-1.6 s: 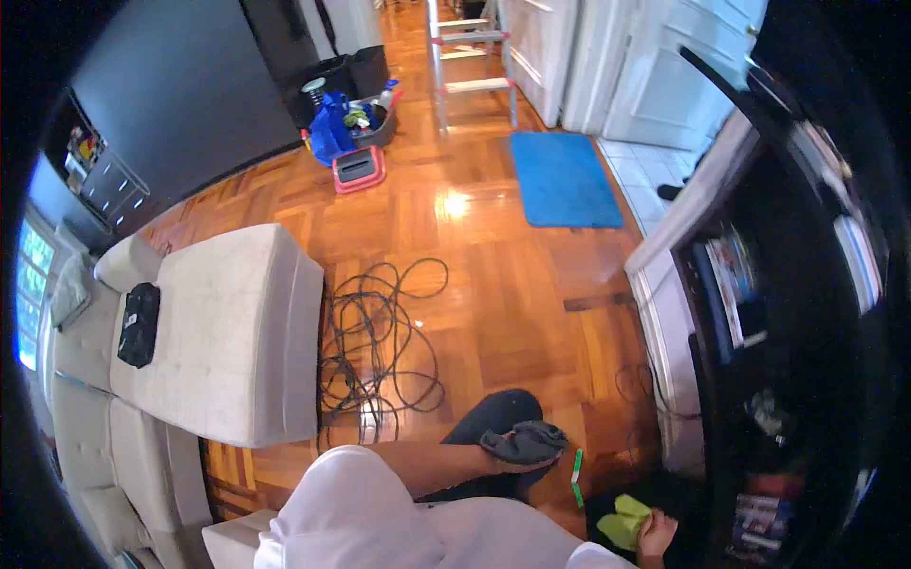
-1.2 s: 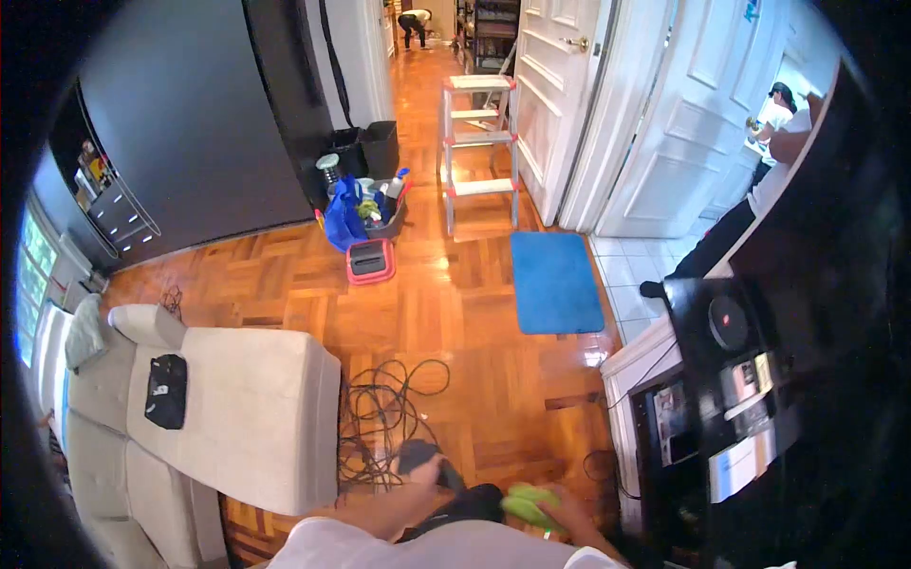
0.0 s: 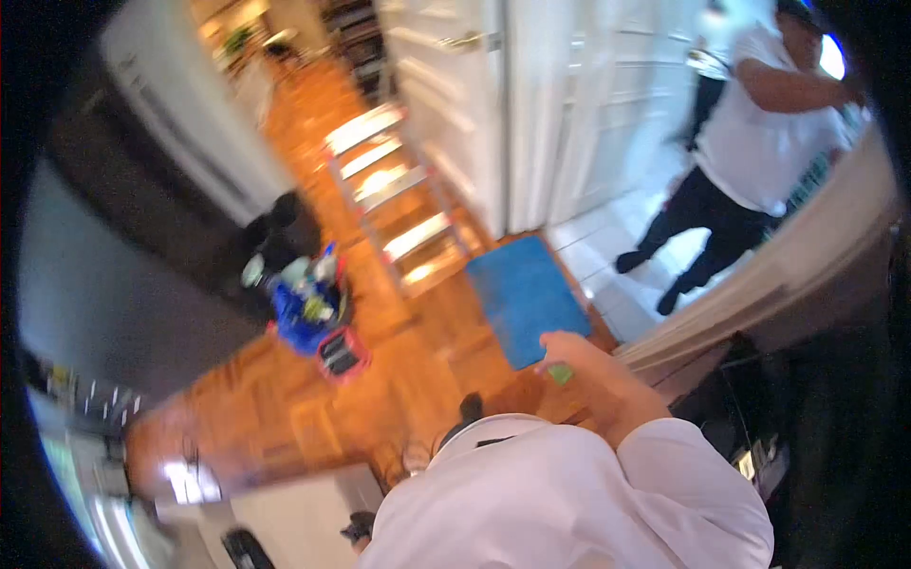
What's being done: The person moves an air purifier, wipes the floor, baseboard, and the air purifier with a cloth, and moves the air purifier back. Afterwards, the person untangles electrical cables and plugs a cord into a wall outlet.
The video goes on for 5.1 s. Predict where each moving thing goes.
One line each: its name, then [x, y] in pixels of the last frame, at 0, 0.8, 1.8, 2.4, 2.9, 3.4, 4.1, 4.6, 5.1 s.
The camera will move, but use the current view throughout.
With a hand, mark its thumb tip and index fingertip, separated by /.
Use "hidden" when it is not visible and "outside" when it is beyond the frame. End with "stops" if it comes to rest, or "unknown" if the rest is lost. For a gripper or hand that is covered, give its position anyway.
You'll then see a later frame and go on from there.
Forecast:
dark grey cloth: [359, 526] [429, 252] [510, 184] [546, 199] [574, 210] [573, 247] [583, 339] [511, 546] outside
lime green cloth: [558, 373] [597, 330] [526, 354] [498, 390] [461, 340] [393, 316] [385, 394] outside outside
left hand: [355, 523]/[355, 525] [416, 236]/[423, 247] [516, 180]/[517, 174] [553, 196]/[556, 192] [579, 208]/[584, 207] [582, 251]/[589, 251] [589, 350]/[595, 356] [496, 550]/[507, 568] outside
right hand: [540, 373]/[543, 354] [598, 329]/[604, 323] [515, 356]/[527, 355] [491, 380]/[501, 391] [461, 348]/[469, 361] [394, 336]/[391, 346] [378, 407]/[366, 417] outside outside

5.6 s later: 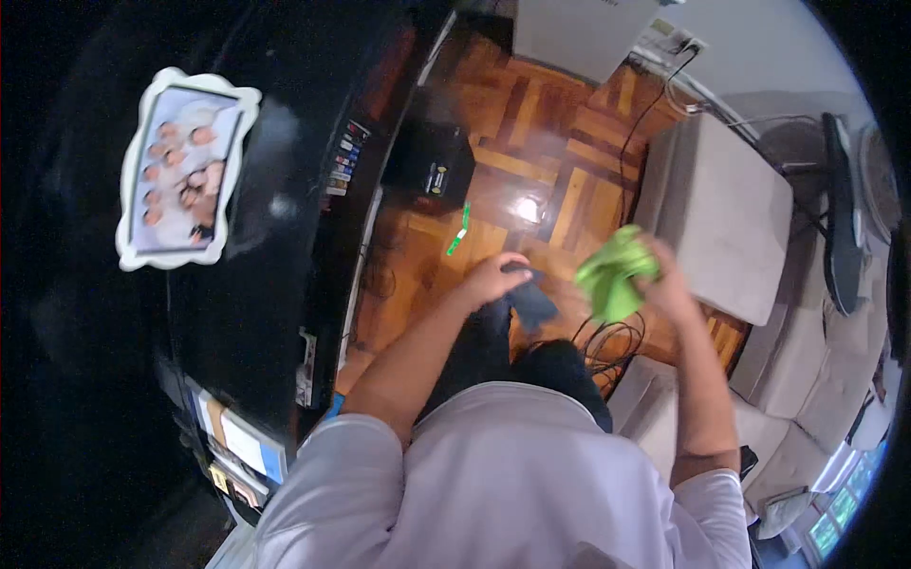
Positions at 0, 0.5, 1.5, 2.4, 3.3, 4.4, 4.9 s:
dark grey cloth: [528, 300] [461, 257] [523, 214] [567, 115] [585, 121] [582, 118] [577, 118]
lime green cloth: [616, 273] [714, 204] [711, 211] stops
green and white paper strip: [461, 230] [461, 230] [536, 165] [592, 91] [586, 85] [591, 78] [584, 83]
left hand: [528, 278]/[525, 262] [461, 239]/[457, 228] [520, 215]/[540, 181] [563, 114]/[575, 88] [581, 99]/[592, 88] [579, 114]/[589, 90] [577, 113]/[584, 88]
right hand: [642, 279]/[642, 239] [704, 214]/[718, 199] [578, 198]/[575, 167] [600, 75]/[586, 75] [597, 108]/[594, 104] [589, 65]/[588, 60] [584, 66]/[582, 66]

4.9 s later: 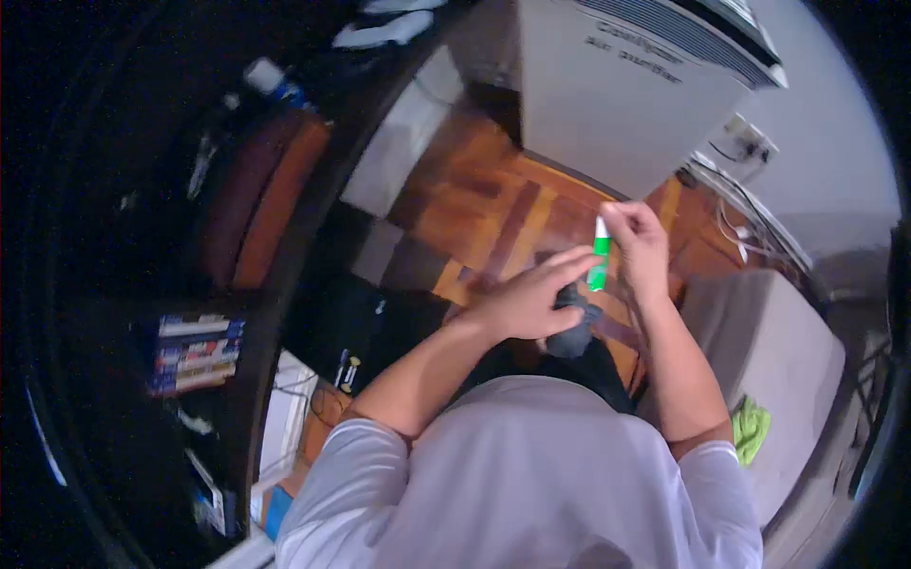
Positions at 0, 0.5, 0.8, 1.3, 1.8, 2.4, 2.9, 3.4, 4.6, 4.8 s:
dark grey cloth: [572, 323] [531, 335] [514, 297] [594, 274] [609, 281] [620, 255] [538, 162] [479, 144] [420, 139] [429, 116]
green and white paper strip: [599, 255] [526, 220] [477, 216] [187, 185] hidden hidden hidden hidden hidden hidden
left hand: [574, 311]/[598, 258] [520, 308]/[525, 229] [511, 299]/[479, 225] [199, 239]/[191, 218] [181, 184]/[181, 171] [310, 130]/[306, 105] [521, 155]/[507, 157] [473, 130]/[473, 138] [416, 153]/[423, 140] [440, 132]/[442, 121]
right hand: [608, 210]/[606, 206] [551, 254]/[553, 261] [511, 342]/[521, 251] [577, 289]/[585, 262] [597, 291]/[602, 271] [638, 243]/[621, 240] [619, 211]/[617, 204] [573, 211]/[574, 193] [563, 215]/[568, 196] [562, 216]/[568, 197]

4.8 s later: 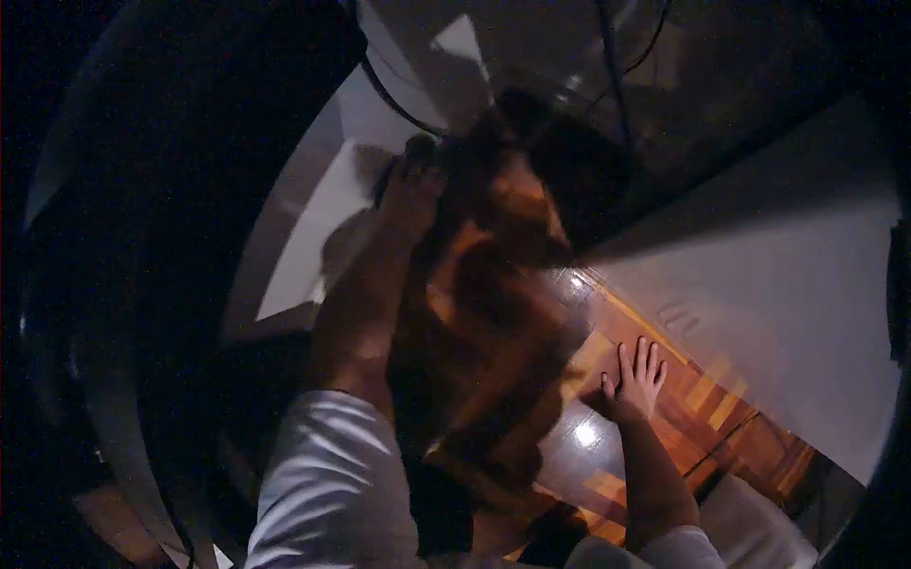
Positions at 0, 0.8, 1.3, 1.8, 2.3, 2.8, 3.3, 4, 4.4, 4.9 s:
dark grey cloth: [414, 159] [514, 141] [513, 130] [518, 144] [523, 157] [528, 169] [443, 256] [522, 389] [508, 312] [543, 257]
left hand: [431, 194]/[438, 170] [545, 162]/[542, 147] [550, 150]/[563, 141] [563, 170]/[562, 157] [562, 144]/[556, 135] [543, 180]/[538, 168] [425, 255]/[408, 238] [517, 366]/[505, 335] [458, 349]/[432, 330] [474, 348]/[433, 329]
right hand: [607, 377]/[625, 346] [603, 377]/[624, 347] [603, 378]/[623, 345] [603, 379]/[622, 347] [604, 376]/[625, 345] [606, 372]/[625, 340] [606, 372]/[625, 342] [603, 369]/[622, 338] [497, 331]/[494, 299] [508, 284]/[510, 252]

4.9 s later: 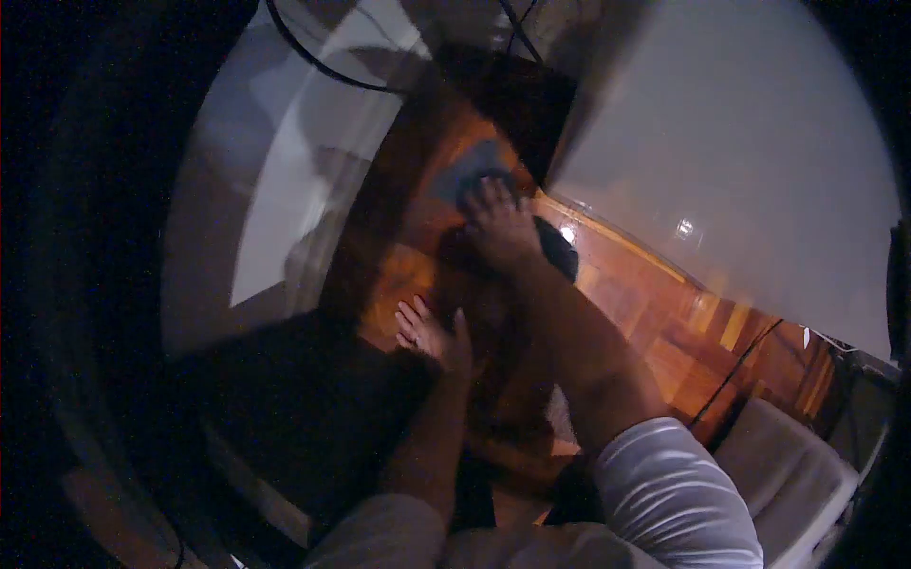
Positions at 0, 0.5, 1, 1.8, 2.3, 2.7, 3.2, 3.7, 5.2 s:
dark grey cloth: [495, 192] [502, 207] [485, 165] [533, 277] [560, 252] [623, 361] [552, 402] [580, 413] [580, 413]
white air purifier: [733, 164] [733, 164] [733, 164] [733, 164] [733, 164] [733, 164] [733, 164] [798, 115] [824, 180]
left hand: [458, 308]/[413, 297] [459, 312]/[414, 298] [470, 315]/[420, 295] [454, 311]/[416, 299] [428, 312]/[387, 299] [424, 325]/[385, 313] [435, 313]/[399, 303] [589, 23]/[499, 13] [750, 179]/[614, 96]
right hand: [477, 236]/[472, 204] [474, 243]/[471, 212] [452, 199]/[447, 177] [499, 293]/[499, 275] [525, 292]/[522, 269] [623, 373]/[609, 361] [546, 438]/[530, 414] unknown

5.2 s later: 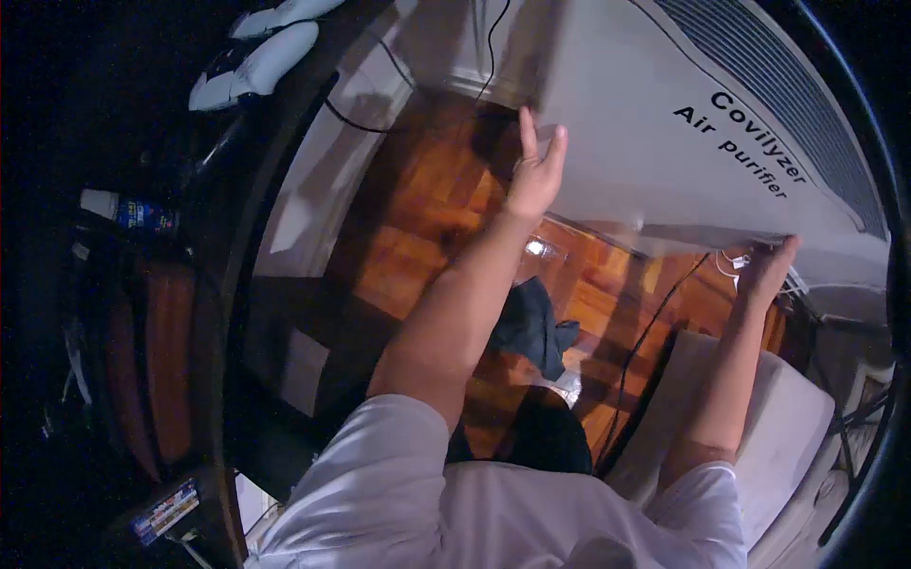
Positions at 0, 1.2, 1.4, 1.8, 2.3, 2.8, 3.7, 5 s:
dark grey cloth: [532, 327] [532, 327] [532, 327] [531, 309] [503, 207] [504, 123] [374, 188] [516, 273]
white air purifier: [690, 142] [717, 155] [721, 157] [696, 179] stops
left hand: [561, 130]/[516, 113] [586, 145]/[546, 120] [561, 190]/[526, 154] [522, 326]/[534, 301] [509, 187]/[513, 168] [523, 132]/[515, 116] [380, 198]/[357, 190] [514, 303]/[516, 284]
right hand: [775, 235]/[776, 221] [793, 257]/[787, 236] [750, 274]/[748, 264] [540, 264]/[539, 245] [524, 261]/[524, 243] [518, 257]/[516, 240] [525, 253]/[524, 235] [540, 253]/[540, 232]

